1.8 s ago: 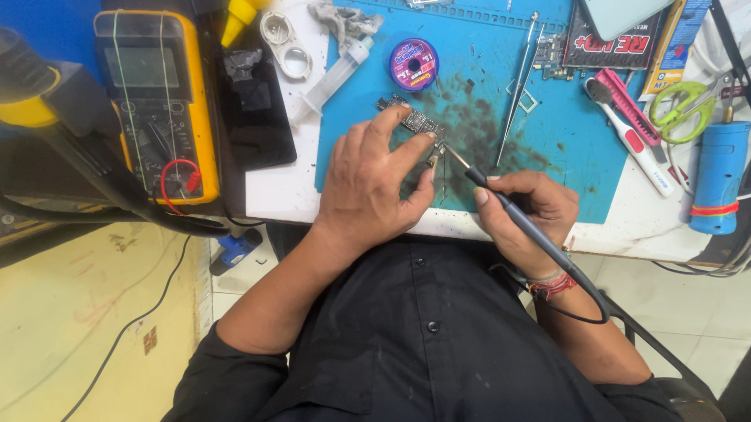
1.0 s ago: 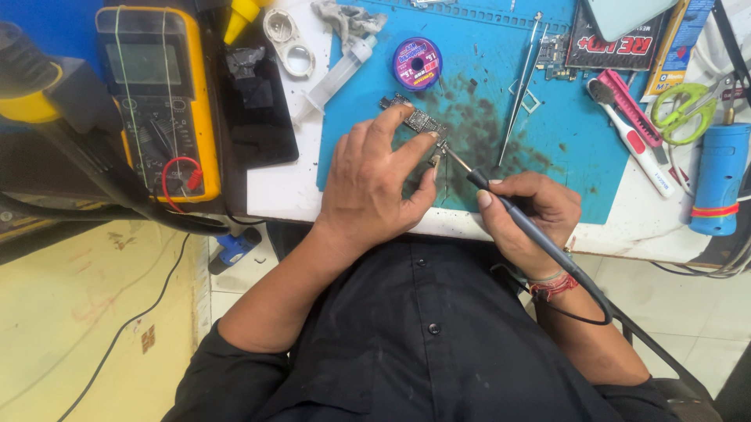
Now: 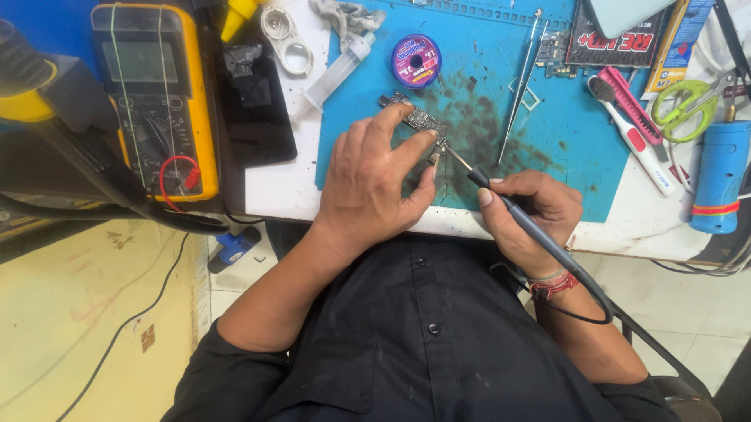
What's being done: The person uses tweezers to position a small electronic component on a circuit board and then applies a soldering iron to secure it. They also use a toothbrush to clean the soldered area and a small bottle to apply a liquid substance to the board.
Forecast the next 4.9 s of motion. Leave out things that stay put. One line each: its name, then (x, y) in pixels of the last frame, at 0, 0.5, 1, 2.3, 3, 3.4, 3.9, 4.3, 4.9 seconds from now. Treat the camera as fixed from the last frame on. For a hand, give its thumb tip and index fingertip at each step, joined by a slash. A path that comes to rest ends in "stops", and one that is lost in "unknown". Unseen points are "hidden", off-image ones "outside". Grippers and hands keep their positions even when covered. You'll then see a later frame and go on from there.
small phone circuit board: (418, 120) (418, 120) hidden (420, 118) (418, 118) (417, 118) (419, 118) (418, 117) (421, 142)
right hand: (487, 192)/(497, 185) (485, 192)/(494, 185) (485, 190)/(495, 183) (484, 190)/(493, 183) (482, 191)/(492, 182) (483, 189)/(493, 180) (489, 184)/(501, 176) (497, 178)/(510, 169) (491, 180)/(505, 168)

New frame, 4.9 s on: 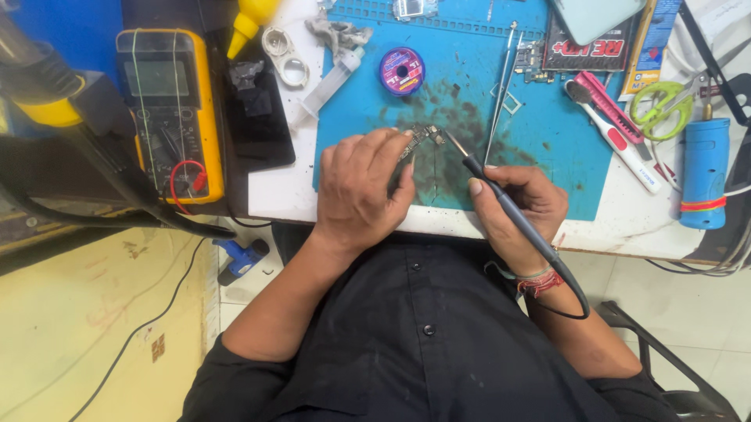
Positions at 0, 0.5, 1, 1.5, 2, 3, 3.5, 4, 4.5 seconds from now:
grey soldering iron: (512, 210) (496, 208) stops
left hand: (408, 168)/(409, 133) (415, 168)/(417, 145) stops
right hand: (478, 182)/(491, 170) (461, 179)/(474, 171) (459, 178)/(472, 172) (462, 177)/(472, 170) (462, 177)/(474, 171) (465, 179)/(478, 173) stops

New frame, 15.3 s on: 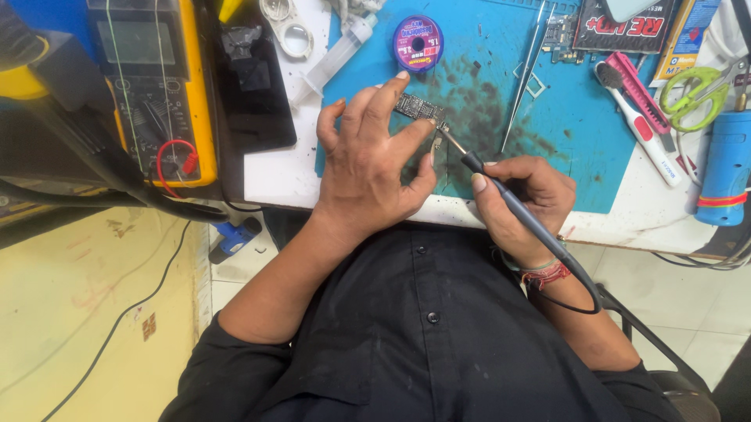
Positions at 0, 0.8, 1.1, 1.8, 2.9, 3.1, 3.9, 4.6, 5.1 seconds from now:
right hand: (480, 176)/(491, 171) (481, 177)/(493, 172) (484, 174)/(494, 170) (485, 175)/(496, 168) (493, 168)/(504, 150) (491, 169)/(502, 149) (480, 177)/(493, 173) (477, 176)/(488, 171) (479, 174)/(490, 167)

